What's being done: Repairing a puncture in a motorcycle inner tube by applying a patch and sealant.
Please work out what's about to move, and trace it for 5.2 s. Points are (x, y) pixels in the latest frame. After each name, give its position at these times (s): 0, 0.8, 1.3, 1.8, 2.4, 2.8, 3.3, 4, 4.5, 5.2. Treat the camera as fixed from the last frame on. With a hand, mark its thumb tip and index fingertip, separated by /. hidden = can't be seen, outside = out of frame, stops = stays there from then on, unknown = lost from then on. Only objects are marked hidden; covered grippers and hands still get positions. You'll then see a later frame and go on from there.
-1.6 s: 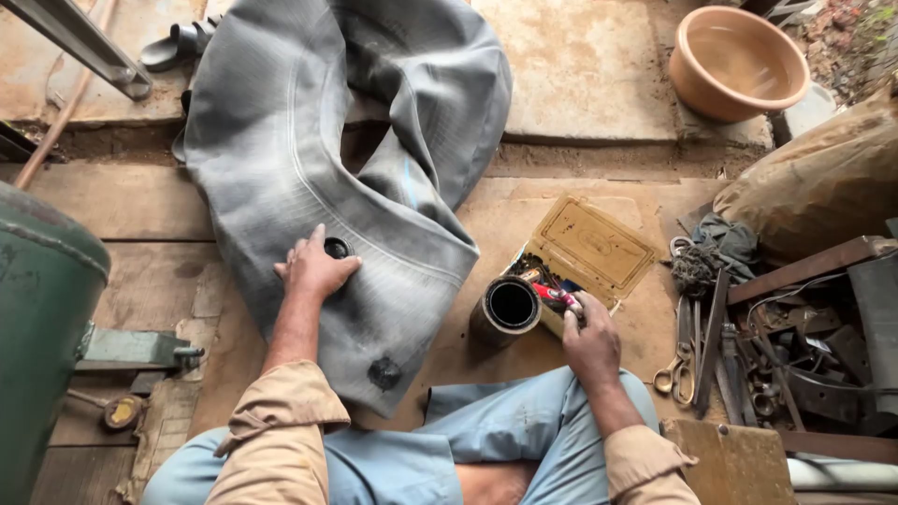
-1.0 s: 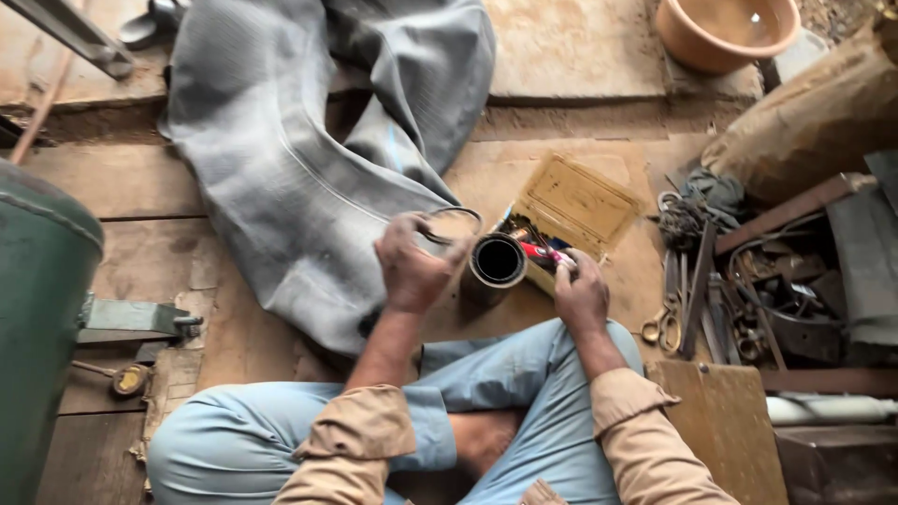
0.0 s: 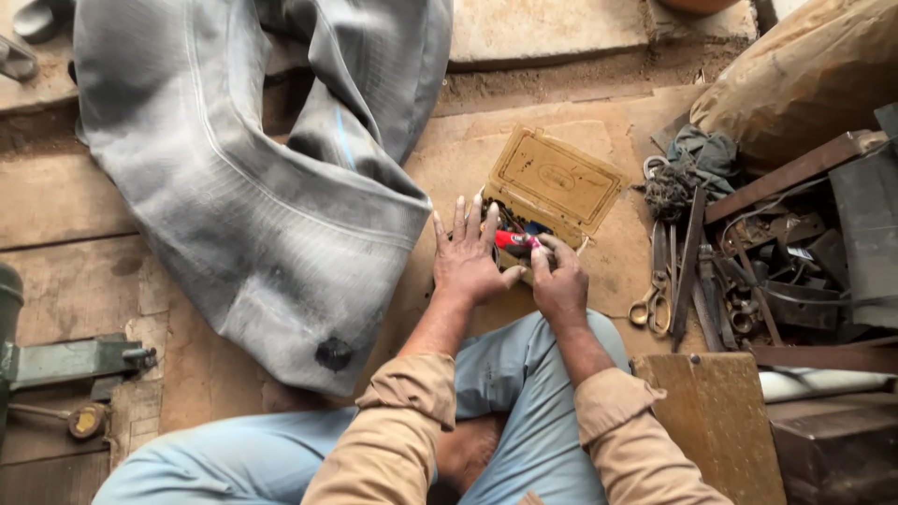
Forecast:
round metal can lid: hidden hidden hidden (477, 251) (662, 224) (645, 231) (640, 240) stops
rusty sealant tin can: (451, 272) (451, 272) (451, 272) (463, 266) (640, 242) (624, 245) stops
red and white glue tube: (518, 241) (524, 237) (524, 237) (524, 237) (524, 237) (524, 237) (524, 237) (531, 215) (525, 213) (531, 243)
left hand: (521, 274)/(491, 204) (202, 288)/(164, 280) (221, 283)/(180, 276) (230, 283)/(187, 281) (229, 286)/(188, 282) (229, 288)/(183, 279) (229, 287)/(186, 277) (508, 283)/(524, 242) (498, 295)/(519, 256) (498, 364)/(483, 341)
right hand: (538, 247)/(543, 236) (408, 202)/(441, 157) (412, 207)/(444, 159) (460, 288)/(505, 211) (626, 254)/(711, 188) (615, 256)/(682, 200) (552, 229)/(558, 216) (549, 226)/(554, 222) (545, 209)/(559, 196) (777, 389)/(784, 391)

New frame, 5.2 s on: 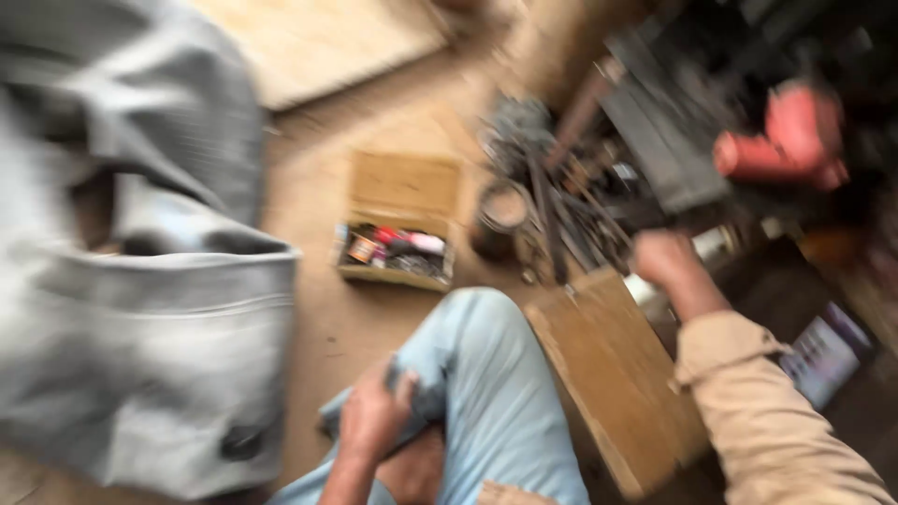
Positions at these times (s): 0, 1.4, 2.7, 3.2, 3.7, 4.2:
white roll of patch rubber: (673, 267) hidden (611, 257) (242, 443) outside outside
left hand: (405, 372)/(385, 358) (141, 486)/(118, 479) (181, 457)/(161, 437) (266, 390)/(299, 383) outside/(99, 452) outside/(86, 460)
right hand: (639, 261)/(644, 260) (568, 255)/(575, 250) (625, 234)/(617, 228) outside (500, 260)/(508, 249) (519, 260)/(527, 265)

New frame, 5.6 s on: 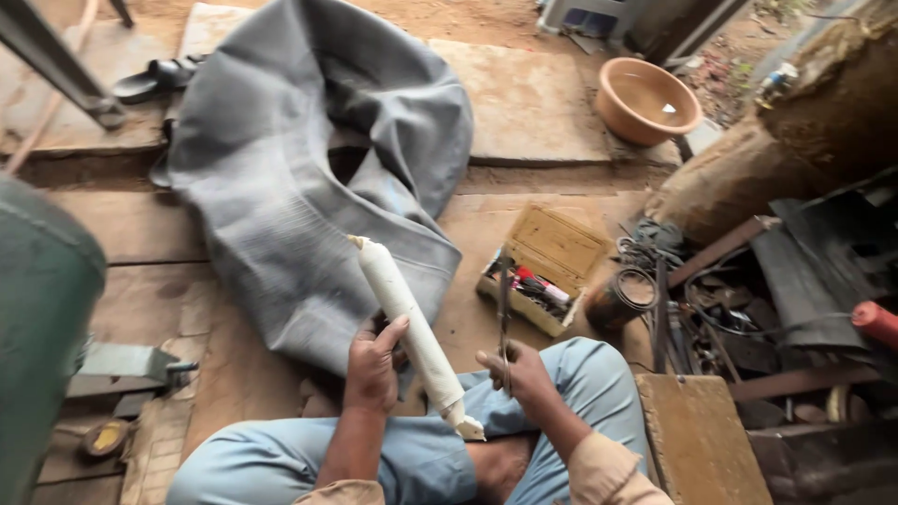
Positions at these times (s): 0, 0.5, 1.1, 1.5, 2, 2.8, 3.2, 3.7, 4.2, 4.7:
white roll of patch rubber: (411, 332) (419, 330) (418, 331) (422, 328) (432, 319) (452, 329) (462, 317) (433, 283) (372, 281) (341, 271)
brass-handled scissors: (504, 325) (502, 335) (521, 270) (526, 278) stops
left hand: (403, 320)/(405, 306) (411, 319)/(405, 306) (404, 319)/(400, 310) (413, 319)/(407, 309) (428, 328)/(417, 317) (452, 326)/(437, 319) (466, 345)/(461, 342) (432, 288)/(430, 290) (348, 262)/(351, 252) (305, 268)/(307, 252)
right hand: (485, 355)/(491, 361) (514, 372)/(528, 361) (525, 294)/(533, 293) (461, 355)/(452, 337) (449, 371)/(444, 353) (469, 363)/(453, 358) (476, 349)/(457, 353) (459, 303)/(436, 315) (526, 308)/(544, 298) (538, 310)/(549, 308)

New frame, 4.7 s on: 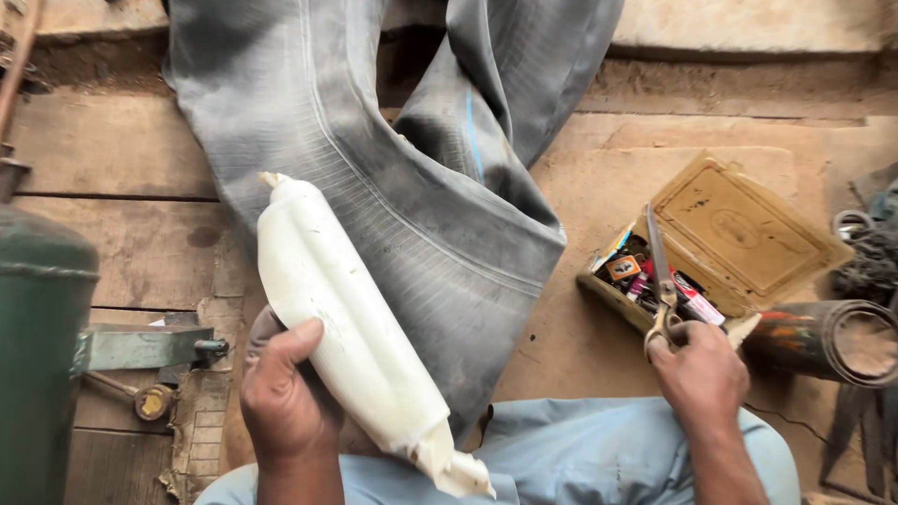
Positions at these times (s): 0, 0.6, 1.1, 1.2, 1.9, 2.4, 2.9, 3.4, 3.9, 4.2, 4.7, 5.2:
white roll of patch rubber: (358, 325) (432, 310) (434, 302) (432, 298) (435, 294) (437, 292) (437, 290) (438, 290) (437, 291) (439, 288) stops
brass-handled scissors: (662, 288) (691, 280) (563, 471) outside (468, 445) (465, 439) (460, 443) (463, 438) (460, 439) (455, 418) (442, 409) (449, 418)
left hand: (300, 330)/(310, 291) (418, 316)/(425, 308) (445, 354)/(418, 305) (447, 361)/(421, 309) (446, 360)/(424, 302) (445, 364)/(421, 296) (446, 361)/(425, 291) (445, 361)/(423, 293) (439, 342)/(426, 296) (440, 339)/(425, 292) (441, 337)/(427, 286) (424, 315)/(425, 282)
right hand: (657, 337)/(676, 333) (698, 337)/(684, 318) outside outside (480, 450)/(499, 468) (481, 443)/(499, 466) (480, 447)/(511, 475) (477, 442)/(515, 468) (471, 453)/(510, 473) (465, 431)/(502, 448) (455, 414)/(494, 435) (457, 424)/(497, 437)

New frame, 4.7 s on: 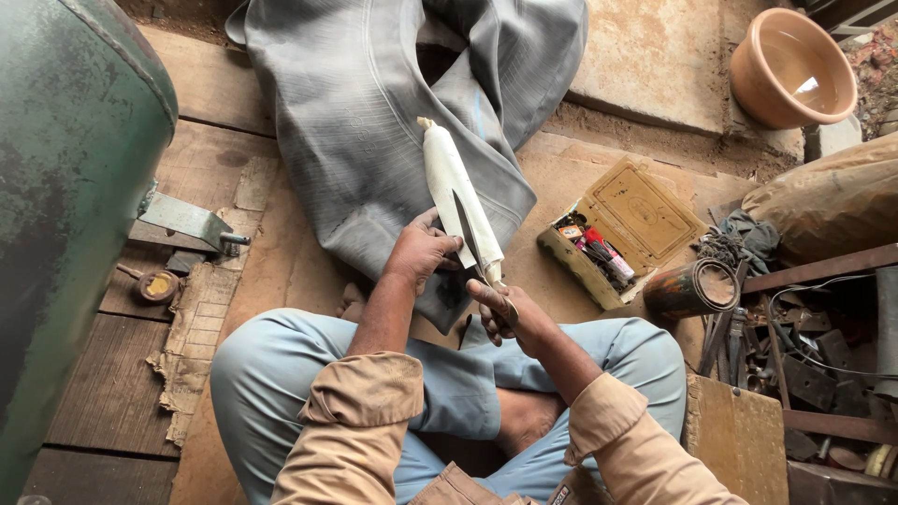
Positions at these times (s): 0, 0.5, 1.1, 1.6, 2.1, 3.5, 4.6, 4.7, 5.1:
white roll of patch rubber: (462, 203) (463, 204) (466, 197) (465, 201) (485, 248) (500, 276) (502, 289) (503, 289) (508, 283)
brass-handled scissors: (476, 261) (479, 268) (477, 240) (479, 256) (514, 310) (509, 317) (512, 334) stops
left hand: (461, 240)/(447, 211) (450, 221)/(446, 208) (458, 223)/(446, 201) (455, 217)/(448, 201) (487, 249)/(490, 247) (491, 299)/(496, 308) (495, 291)/(503, 293) stops
right hand: (472, 285)/(492, 318) (471, 297)/(495, 317) (474, 262)/(489, 299) (470, 277)/(495, 303) (512, 341)/(533, 372) (508, 351)/(519, 387) (502, 382)/(508, 398) (502, 383)/(509, 401) (511, 369)/(509, 390)

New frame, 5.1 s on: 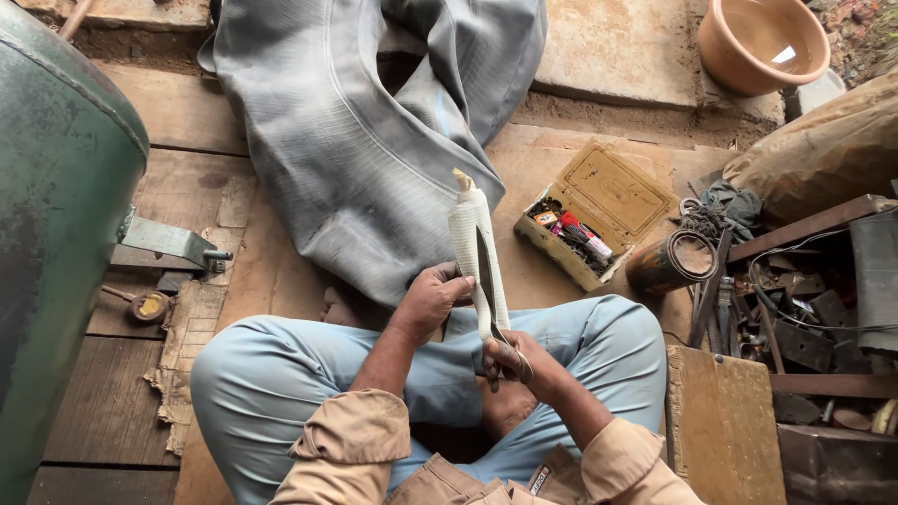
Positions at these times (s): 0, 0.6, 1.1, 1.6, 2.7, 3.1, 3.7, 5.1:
brass-handled scissors: (491, 306) (489, 306) (490, 314) (486, 306) (482, 302) (478, 288) (477, 288) (466, 284)
left hand: (474, 278)/(483, 278) (473, 280)/(484, 277) (458, 256)/(475, 268) (468, 267)/(478, 270) (455, 254)/(470, 263) (461, 264)/(473, 266) (460, 263)/(471, 265) (447, 255)/(461, 253)
right hand: (489, 344)/(492, 366) (490, 341)/(498, 367) (482, 346)/(487, 366) (485, 346)/(488, 367) (474, 344)/(479, 365) (474, 332)/(485, 353) (465, 331)/(484, 352) (459, 321)/(473, 342)

